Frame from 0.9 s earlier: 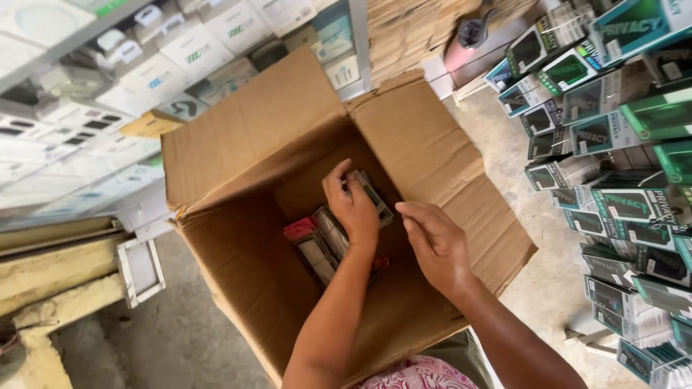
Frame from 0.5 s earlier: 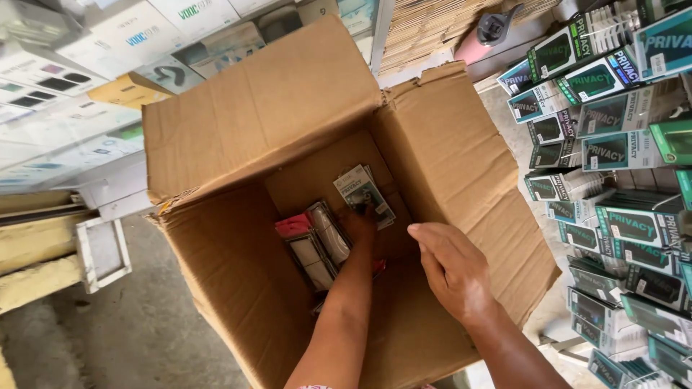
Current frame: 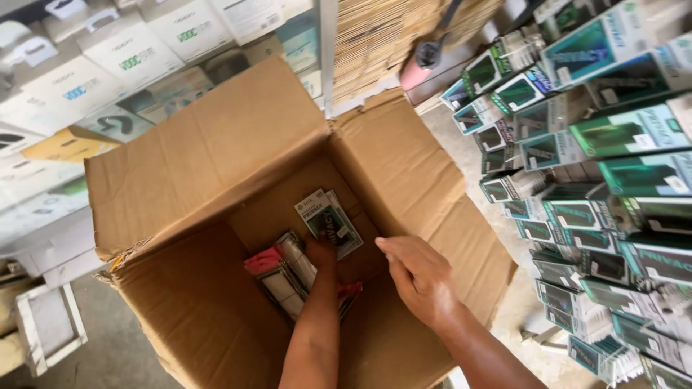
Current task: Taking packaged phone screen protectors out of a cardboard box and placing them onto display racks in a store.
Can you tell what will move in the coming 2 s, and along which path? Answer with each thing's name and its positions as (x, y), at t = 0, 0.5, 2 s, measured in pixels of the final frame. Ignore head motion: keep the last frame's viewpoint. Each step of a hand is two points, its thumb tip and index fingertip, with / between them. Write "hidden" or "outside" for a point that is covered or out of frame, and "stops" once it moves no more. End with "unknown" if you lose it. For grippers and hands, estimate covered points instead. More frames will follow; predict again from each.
privacy screen protector pack, white and teal: (325, 221) (295, 235) (642, 235)
left hand: (322, 231)/(311, 231) (293, 259)/(291, 240) (587, 234)/(582, 223)
right hand: (394, 252)/(384, 240) (537, 235)/(578, 210) outside

